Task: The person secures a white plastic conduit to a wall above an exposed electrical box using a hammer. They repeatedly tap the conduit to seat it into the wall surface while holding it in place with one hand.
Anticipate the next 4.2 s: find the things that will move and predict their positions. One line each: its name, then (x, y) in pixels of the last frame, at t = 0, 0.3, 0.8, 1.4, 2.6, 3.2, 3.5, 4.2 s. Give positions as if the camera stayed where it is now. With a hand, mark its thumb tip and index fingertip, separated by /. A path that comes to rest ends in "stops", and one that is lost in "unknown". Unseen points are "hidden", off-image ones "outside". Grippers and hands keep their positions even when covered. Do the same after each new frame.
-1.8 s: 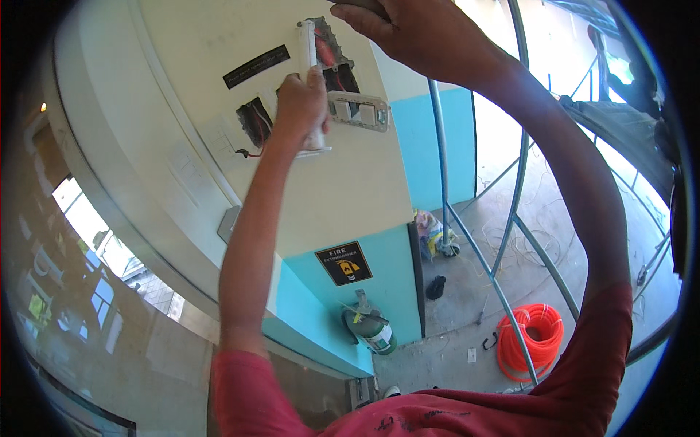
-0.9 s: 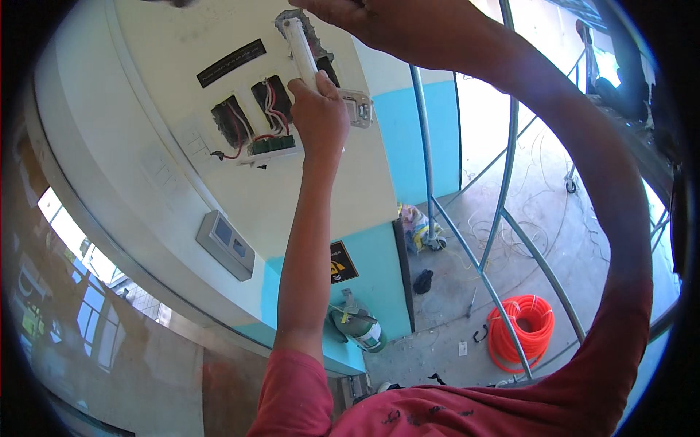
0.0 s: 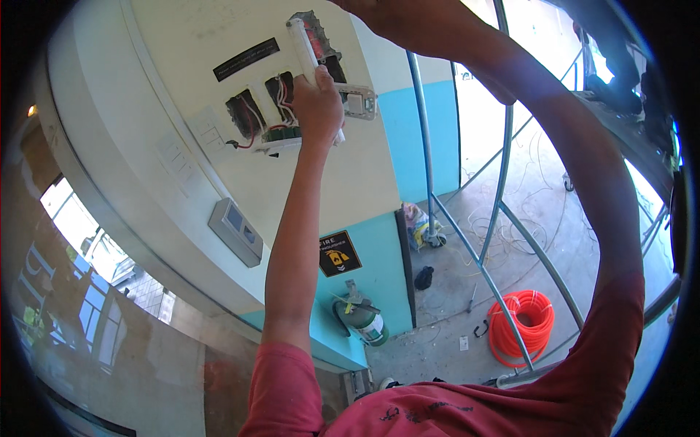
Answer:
claw hammer with wooden handle: (498, 90) (487, 72) (467, 46) (445, 20) (419, 34) (259, 40) (408, 19) (232, 36)
white plastic conduit piece: (312, 74) (312, 71) (310, 73) (292, 70) (320, 80) (333, 74) (320, 76) (315, 72)
left hand: (320, 68)/(318, 82) (322, 67)/(307, 80) (320, 67)/(305, 82) (306, 57)/(303, 80) (326, 69)/(331, 84) (332, 65)/(336, 82) (328, 65)/(333, 83) (321, 61)/(329, 83)
right hand: outside outside outside (403, 6)/(429, 32) (239, 19)/(263, 0) (281, 20)/(305, 7) (214, 8)/outside (259, 11)/(306, 6)

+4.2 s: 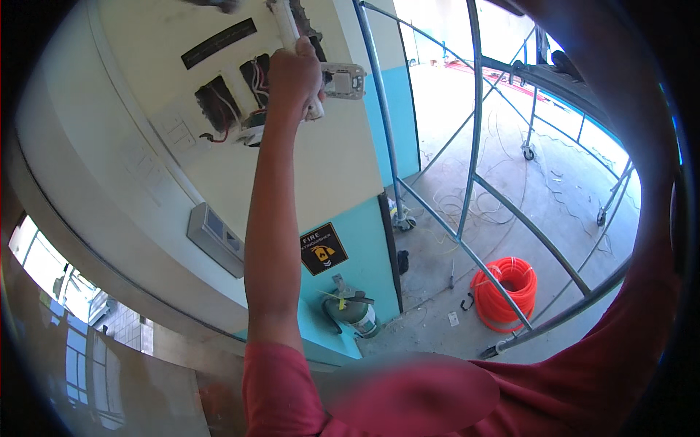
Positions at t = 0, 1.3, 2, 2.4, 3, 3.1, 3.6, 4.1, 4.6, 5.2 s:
claw hammer with wooden handle: (219, 4) (498, 96) (442, 79) (495, 49) (450, 19) outside (523, 77) (493, 84) (452, 90) (369, 13)
white plastic conduit piece: (295, 52) (268, 54) (281, 58) (283, 60) (297, 53) (286, 50) (293, 63) (302, 64) (240, 23) (241, 41)
left hand: (303, 40)/(309, 65) (292, 43)/(289, 70) (294, 47)/(285, 69) (301, 48)/(283, 65) (304, 47)/(285, 67) (305, 46)/(287, 68) (304, 49)/(289, 64) (313, 62)/(290, 66) (241, 30)/(227, 19) (242, 53)/(231, 37)
right hand: outside (495, 108)/(499, 113) (456, 106)/(445, 79) outside outside outside outside (497, 102)/(494, 101) (465, 114)/(455, 87) (369, 28)/(376, 22)

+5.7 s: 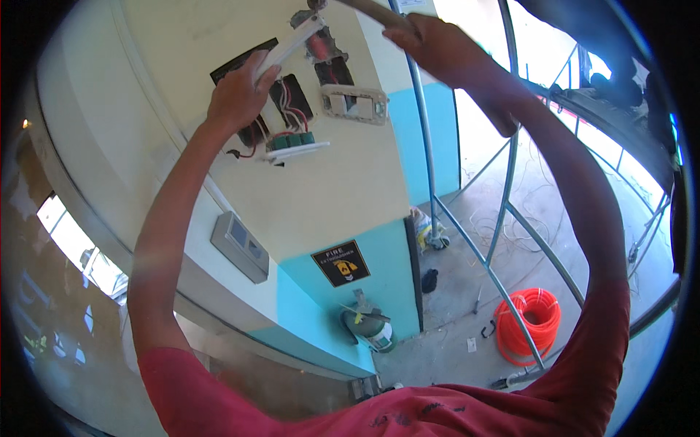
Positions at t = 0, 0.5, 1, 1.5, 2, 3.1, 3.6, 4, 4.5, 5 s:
claw hammer with wooden handle: (396, 22) (468, 40) (411, 18) (421, 7) (433, 33) (482, 76) (468, 29) (507, 40) (479, 24) (511, 224)
white plastic conduit piece: (273, 59) (260, 62) (273, 66) (279, 66) (270, 40) (268, 54) (274, 49) (270, 55) (282, 49) (319, 69)
left hand: (276, 59)/(265, 46) (259, 70)/(250, 57) (278, 76)/(263, 63) (285, 73)/(267, 64) (278, 44)/(262, 47) (279, 55)/(263, 45) (281, 55)/(267, 42) (279, 59)/(268, 50) (288, 56)/(272, 60) (335, 53)/(330, 73)
right hand: (391, 27)/(410, 32) (449, 54)/(461, 65) (394, 48)/(410, 39) (354, 6)/(374, 10) (414, 48)/(440, 66) outside outside outside (455, 48)/(475, 54) (512, 252)/(523, 253)

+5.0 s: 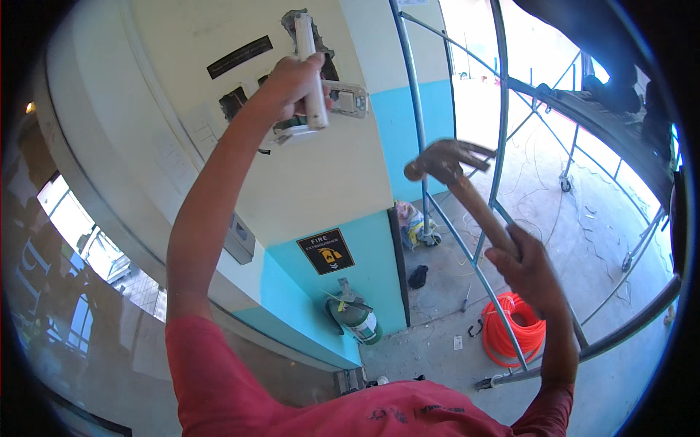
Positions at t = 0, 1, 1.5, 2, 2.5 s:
claw hammer with wooden handle: (487, 222) (495, 312) (476, 316) (470, 309) (469, 209)
white plastic conduit piece: (310, 69) (289, 76) (281, 69) (302, 86) (278, 68)
left hand: (325, 54)/(321, 72) (303, 76)/(305, 93) (297, 74)/(295, 92) (307, 80)/(298, 101) (286, 66)/(280, 85)
right hand: (485, 248)/(499, 252) (490, 322)/(492, 328) (473, 328)/(477, 336) (467, 319)/(470, 327) (465, 240)/(462, 239)

